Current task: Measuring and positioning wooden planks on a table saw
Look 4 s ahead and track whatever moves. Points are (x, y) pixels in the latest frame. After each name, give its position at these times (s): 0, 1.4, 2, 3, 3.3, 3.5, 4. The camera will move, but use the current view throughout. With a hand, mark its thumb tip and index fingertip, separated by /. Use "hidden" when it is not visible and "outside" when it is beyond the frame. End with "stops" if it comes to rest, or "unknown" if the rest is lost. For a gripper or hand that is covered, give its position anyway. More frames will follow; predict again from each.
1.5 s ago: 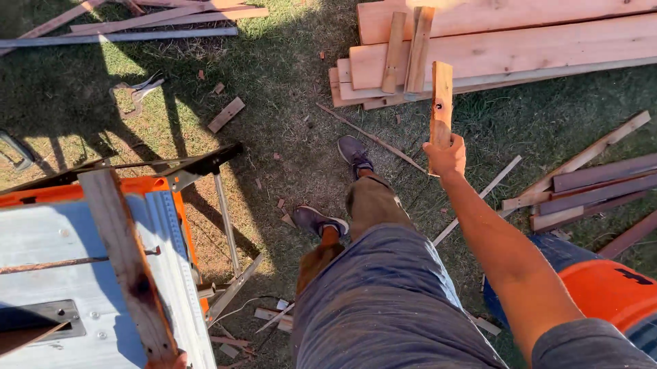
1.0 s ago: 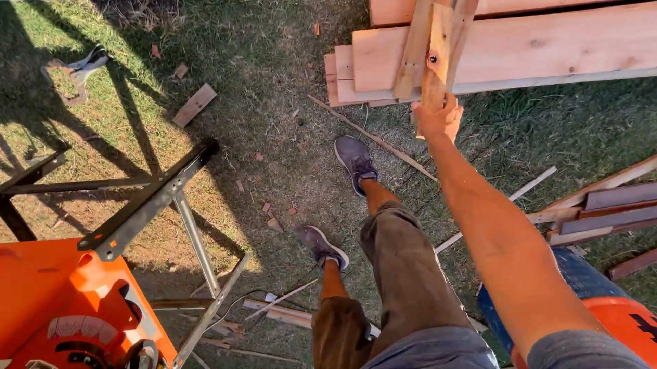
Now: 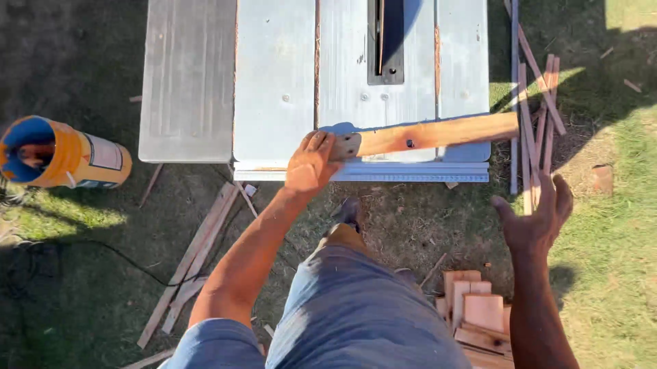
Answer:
short knotted wooden plank: (423, 136) (419, 78) (416, 75) (417, 67) (416, 65) stops
left hand: (339, 167)/(330, 135) (342, 96)/(342, 72) (352, 92)/(342, 67) (353, 84)/(342, 62) (354, 80)/(342, 59) stops
right hand: (492, 200)/(541, 177) (459, 94)/(487, 61) (451, 90)/(486, 56) (453, 78)/(488, 47) (452, 75)/(486, 44) (451, 73)/(485, 41) (457, 69)/(475, 45)

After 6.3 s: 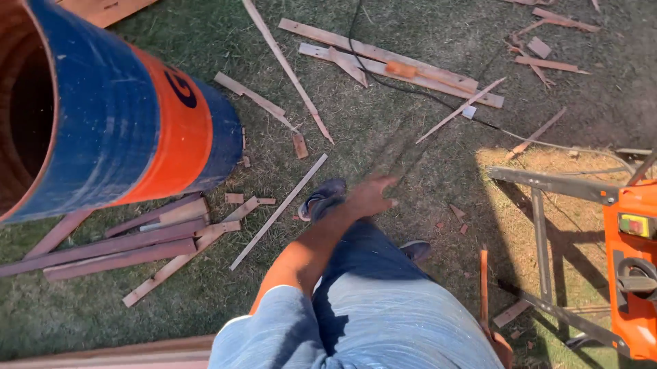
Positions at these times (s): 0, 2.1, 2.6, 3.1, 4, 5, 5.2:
short knotted wooden plank: hidden (420, 15) (416, 23) (397, 162) outside outside outside
long wooden plank with nail holes: (378, 54) outside (430, 3) (401, 117) (654, 214) outside outside
left hand: (395, 196)/(391, 174) (429, 75)/(439, 84) (362, 87)/(358, 88) (331, 93)/(382, 61) (590, 143)/(643, 146) outside outside

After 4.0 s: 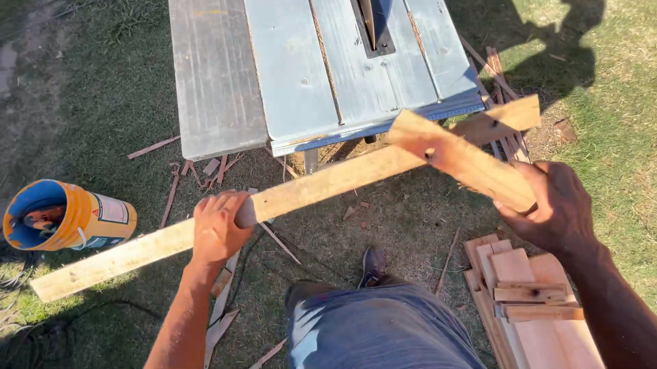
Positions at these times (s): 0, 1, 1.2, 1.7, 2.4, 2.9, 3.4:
short knotted wooden plank: (462, 161) (389, 82) (440, 60) (565, 121) (374, 117) (269, 134) (322, 204)
long wooden plank with nail holes: (293, 195) (242, 119) (249, 115) (297, 112) (354, 78) (352, 104) (391, 108)
left hand: (249, 224)/(248, 195) (311, 118)/(304, 77) (319, 116)/(316, 76) (300, 125)/(292, 97) (368, 123)/(362, 97) (267, 153)/(251, 127) (327, 220)/(310, 208)
right hand: (504, 209)/(515, 166) (423, 91)/(417, 63) (465, 88)/(473, 56) (552, 136)/(554, 132) (406, 121)/(396, 96) (412, 102)/(407, 78) (465, 109)/(466, 80)

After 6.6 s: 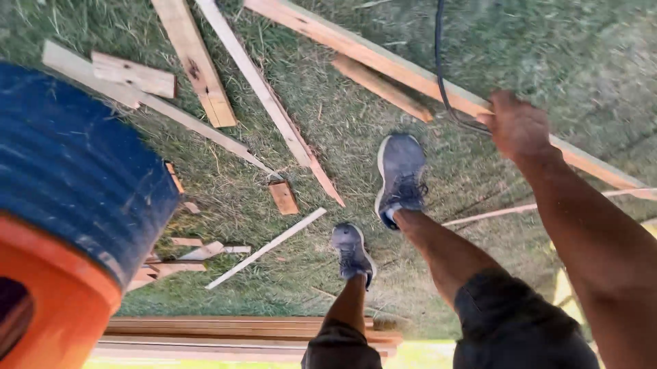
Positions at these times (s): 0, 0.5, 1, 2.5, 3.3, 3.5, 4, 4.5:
long pale wooden plank: (447, 92) outside hidden outside outside hidden outside outside
right hand: (479, 111)/(494, 102) outside unknown

